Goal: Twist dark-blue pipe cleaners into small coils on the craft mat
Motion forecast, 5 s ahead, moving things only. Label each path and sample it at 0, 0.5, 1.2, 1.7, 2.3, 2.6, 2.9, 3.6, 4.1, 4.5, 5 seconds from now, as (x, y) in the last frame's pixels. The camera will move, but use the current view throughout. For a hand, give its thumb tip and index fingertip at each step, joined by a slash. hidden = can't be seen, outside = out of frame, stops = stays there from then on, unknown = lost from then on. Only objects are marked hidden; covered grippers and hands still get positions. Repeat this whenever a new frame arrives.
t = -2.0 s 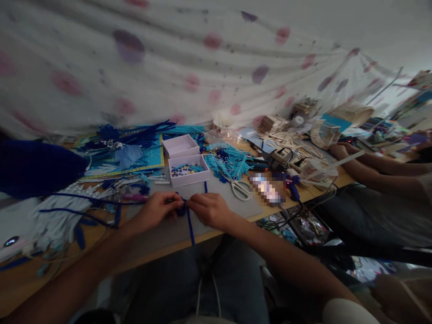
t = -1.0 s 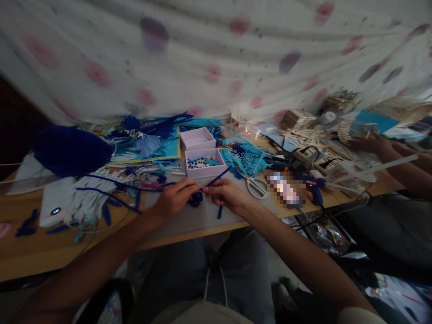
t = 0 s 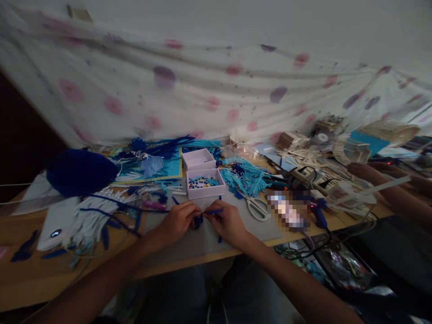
left hand: (197, 212)/(198, 219) (196, 216)/(203, 216) (196, 219)/(205, 214) (202, 216)/(204, 219) (200, 213)/(201, 220) (203, 215)/(202, 219) (199, 213)/(202, 218) (199, 218)/(203, 218) (203, 215)/(200, 221) (195, 218)/(204, 215) (202, 216)/(203, 216)
right hand: (202, 216)/(204, 220) (200, 212)/(206, 220) (202, 213)/(210, 221) (213, 221)/(205, 222) (209, 215)/(205, 219) (209, 216)/(207, 219) (205, 211)/(207, 218) (200, 216)/(208, 223) (211, 218)/(206, 219) (202, 213)/(205, 219) (213, 218)/(205, 218)

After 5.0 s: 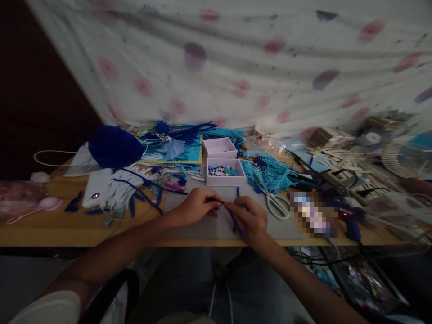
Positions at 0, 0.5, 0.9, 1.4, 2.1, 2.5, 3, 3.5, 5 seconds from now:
left hand: (222, 203)/(222, 203) (218, 199)/(220, 204) (219, 203)/(223, 204) (221, 204)/(220, 210) (222, 205)/(221, 211) (216, 209)/(224, 208) (223, 205)/(220, 212) (222, 202)/(219, 210) (224, 207)/(215, 215)
right hand: (233, 206)/(225, 205) (227, 202)/(224, 203) (226, 202)/(225, 207) (229, 213)/(221, 212) (230, 215)/(224, 215) (223, 207)/(224, 210) (231, 212)/(225, 211) (229, 213)/(223, 212) (227, 219)/(221, 218)

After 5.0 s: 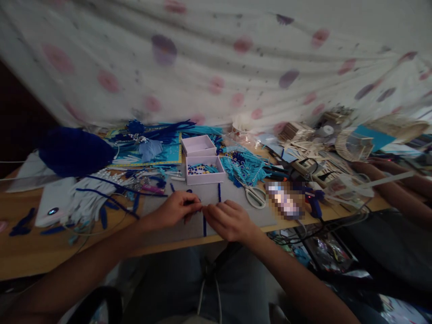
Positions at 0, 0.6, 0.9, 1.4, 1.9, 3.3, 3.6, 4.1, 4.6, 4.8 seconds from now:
left hand: (204, 205)/(196, 214) (192, 208)/(202, 205) (200, 205)/(199, 212) (196, 205)/(202, 208) (198, 203)/(203, 205) (197, 207)/(205, 207) (200, 207)/(200, 214) (194, 207)/(203, 209) (198, 209)/(205, 207) (194, 209)/(203, 210)
right hand: (207, 216)/(202, 216) (203, 206)/(209, 211) (208, 213)/(203, 213) (203, 204)/(209, 209) (206, 201)/(209, 208) (206, 206)/(209, 212) (207, 214)/(206, 218) (205, 205)/(209, 213) stops

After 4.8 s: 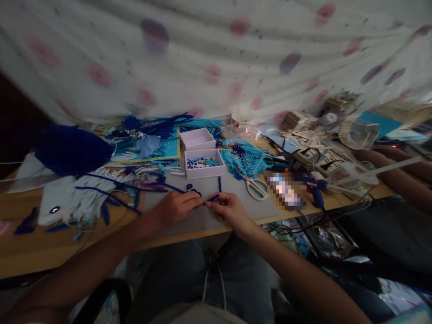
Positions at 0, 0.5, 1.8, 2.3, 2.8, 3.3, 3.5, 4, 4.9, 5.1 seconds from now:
long dark-blue pipe cleaner: (201, 202) (202, 200) (198, 201) (197, 202) (191, 199) (189, 199) (188, 198) (188, 195) (180, 193) (176, 197)
left hand: (195, 203)/(204, 204) (198, 203)/(206, 201) (197, 204)/(204, 207) (197, 206)/(207, 205) (205, 203)/(201, 211) (199, 205)/(204, 209) (206, 206)/(202, 216) (197, 207)/(207, 208) (190, 204)/(198, 197) (190, 209)/(196, 211)
right hand: (206, 202)/(207, 206) (207, 201)/(209, 207) (207, 203)/(209, 208) (208, 205)/(213, 211) (213, 211)/(207, 211) (208, 205)/(211, 208) (214, 215)/(206, 216) (207, 205)/(210, 211) (204, 217)/(203, 223) (197, 220)/(193, 224)

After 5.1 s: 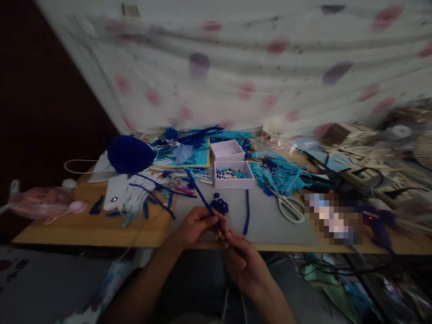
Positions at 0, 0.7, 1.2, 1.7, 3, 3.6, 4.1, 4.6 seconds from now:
long dark-blue pipe cleaner: (207, 204) (211, 204) (214, 204) (201, 205) (212, 202) (218, 210) (221, 207) (222, 202)
left hand: (220, 218)/(224, 221) (229, 223)/(229, 216) (229, 221)/(227, 217) (223, 223)/(217, 220) (228, 223)/(226, 218) (235, 245)/(230, 239) (231, 237)/(226, 234) (236, 228)/(233, 227)
right hand: (225, 230)/(220, 233) (231, 226)/(228, 235) (232, 230)/(227, 232) (224, 234)/(220, 239) (230, 236)/(225, 231) (237, 247)/(232, 261) (231, 243)/(224, 256) (239, 235)/(236, 231)

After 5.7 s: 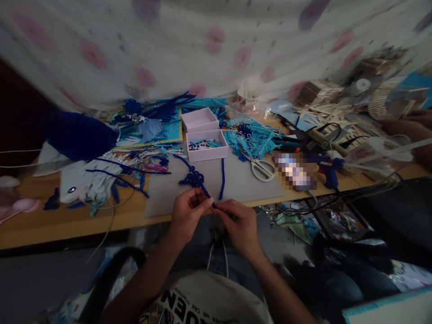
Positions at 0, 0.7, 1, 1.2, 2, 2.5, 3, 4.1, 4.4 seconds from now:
long dark-blue pipe cleaner: (198, 180) (189, 183) (191, 181) (193, 182) (220, 178) (214, 184) (214, 176) (203, 154) (216, 163)
left hand: (215, 199)/(209, 197) (218, 207)/(213, 202) (216, 208)/(211, 204) (217, 206)/(213, 202) (223, 209)/(220, 202) (221, 207)/(215, 205) (220, 201)/(216, 198) (210, 175)/(208, 177) (219, 182)/(215, 182)
right hand: (214, 209)/(211, 209) (221, 212)/(215, 221) (217, 214)/(212, 223) (216, 215)/(211, 216) (225, 217)/(225, 228) (217, 216)/(211, 229) (218, 217)/(211, 217) (252, 188)/(250, 183) (247, 181)/(247, 182)

